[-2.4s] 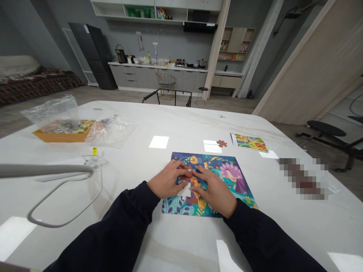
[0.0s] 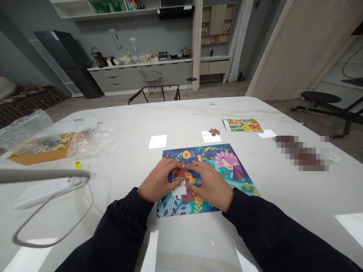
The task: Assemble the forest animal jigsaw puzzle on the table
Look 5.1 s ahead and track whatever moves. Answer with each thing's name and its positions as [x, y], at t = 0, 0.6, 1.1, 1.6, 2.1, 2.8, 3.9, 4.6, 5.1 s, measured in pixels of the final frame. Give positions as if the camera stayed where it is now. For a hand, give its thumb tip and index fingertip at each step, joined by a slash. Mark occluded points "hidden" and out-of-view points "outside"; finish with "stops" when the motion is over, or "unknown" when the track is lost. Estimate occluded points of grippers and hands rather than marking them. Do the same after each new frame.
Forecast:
left hand: [182, 177]/[185, 169] [181, 178]/[180, 164] [181, 179]/[177, 166] [181, 178]/[180, 167] [182, 180]/[184, 168] [183, 178]/[185, 168] [177, 182]/[183, 169] stops

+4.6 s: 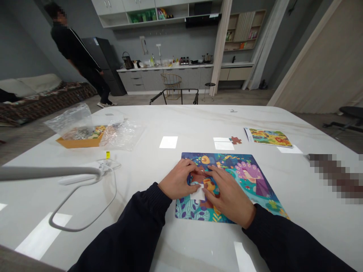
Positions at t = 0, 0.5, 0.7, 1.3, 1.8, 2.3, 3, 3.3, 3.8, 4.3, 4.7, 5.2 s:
brown jigsaw piece with teal edge: [198, 178] [198, 177] [198, 177] [198, 178] [198, 178] [198, 177] [198, 178] [198, 177] [200, 177] [204, 182] [198, 178] [198, 177]
left hand: [196, 185]/[203, 176] [201, 188]/[202, 175] [201, 188]/[202, 173] [201, 188]/[202, 173] [201, 190]/[200, 174] [201, 190]/[200, 167] [200, 188]/[200, 167] [201, 188]/[201, 169] [206, 185]/[204, 171] [208, 193]/[207, 176] [198, 186]/[199, 176] [196, 187]/[200, 170]
right hand: [206, 187]/[203, 175] [206, 188]/[204, 175] [206, 187]/[204, 176] [206, 186]/[204, 176] [207, 186]/[204, 179] [207, 186]/[204, 180] [207, 186]/[204, 180] [207, 186]/[204, 179] [210, 179]/[208, 177] [209, 173]/[207, 173] [209, 179]/[207, 171] [208, 180]/[207, 171]

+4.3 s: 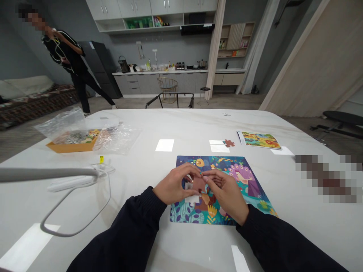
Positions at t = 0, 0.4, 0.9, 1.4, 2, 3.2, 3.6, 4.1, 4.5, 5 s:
brown jigsaw piece with teal edge: [199, 184] [193, 180] [192, 179] [195, 182] [196, 183] [193, 186] stops
left hand: [202, 195]/[201, 178] [192, 189]/[194, 179] [191, 189]/[194, 173] [194, 189]/[198, 174] [190, 187]/[195, 170] [186, 193]/[186, 185] [187, 191]/[190, 185] [185, 191]/[188, 180] [186, 187]/[188, 178] [186, 193]/[190, 181]
right hand: [203, 175]/[202, 176] [203, 182]/[201, 173] [203, 183]/[201, 174] [203, 179]/[201, 173] [200, 182]/[200, 180] [203, 181]/[202, 181] [202, 183]/[200, 183] [202, 189]/[199, 184] [203, 188]/[199, 184] [203, 187]/[201, 188]

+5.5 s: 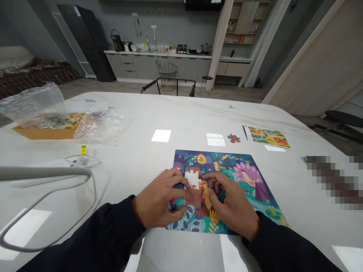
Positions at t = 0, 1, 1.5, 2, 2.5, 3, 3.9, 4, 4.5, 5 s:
brown jigsaw piece with blue corner: [234, 138] [234, 138] [234, 138] [234, 138] [234, 138] [234, 137] [227, 136] [211, 150] [190, 179] [192, 179]
left hand: [186, 205]/[194, 202] [185, 205]/[195, 203] [185, 196]/[191, 191] [176, 173]/[177, 159] [174, 171]/[176, 158] [174, 171]/[176, 159] [174, 171]/[176, 160] [174, 172]/[176, 161] [178, 178]/[183, 168] [181, 188]/[190, 181]
right hand: [211, 189]/[203, 180] [208, 187]/[202, 182] [207, 186]/[202, 183] [221, 173]/[216, 163] [235, 142]/[235, 131] [237, 142]/[237, 135] [227, 144]/[230, 138] [216, 156]/[217, 149] [196, 187]/[192, 181] [196, 187]/[190, 180]

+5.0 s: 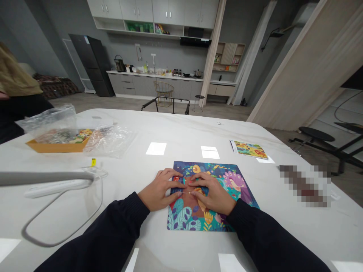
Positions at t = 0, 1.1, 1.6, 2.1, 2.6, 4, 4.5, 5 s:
left hand: [180, 193]/[187, 187] [177, 195]/[176, 166] [176, 170]/[174, 160] [169, 181]/[168, 164] [169, 173]/[167, 161] [169, 169]/[168, 152] [169, 169]/[168, 156] [168, 169]/[169, 158]
right hand: [192, 192]/[188, 187] [240, 186]/[233, 166] [222, 182]/[218, 164] [225, 173]/[224, 159] [230, 168]/[229, 160] [228, 169]/[226, 158] [225, 172]/[226, 159] [225, 172]/[225, 160]

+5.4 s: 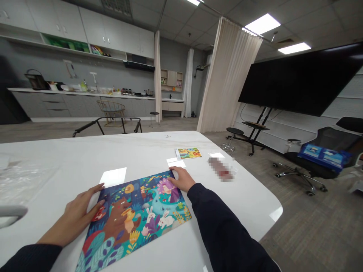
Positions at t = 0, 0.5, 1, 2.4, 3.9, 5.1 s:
dark blue corner jigsaw piece: [105, 193] [105, 193] [105, 193] [105, 193] [100, 201] [96, 218]
left hand: [102, 199]/[104, 186] [100, 199]/[101, 184] [104, 204]/[104, 184] [103, 198]/[106, 184] [101, 208]/[106, 195] [96, 227]/[105, 203]
right hand: [169, 179]/[168, 169] [171, 173]/[170, 165] [170, 179]/[169, 168] [169, 179]/[167, 169] [128, 209]/[116, 197] [106, 233]/[105, 215]

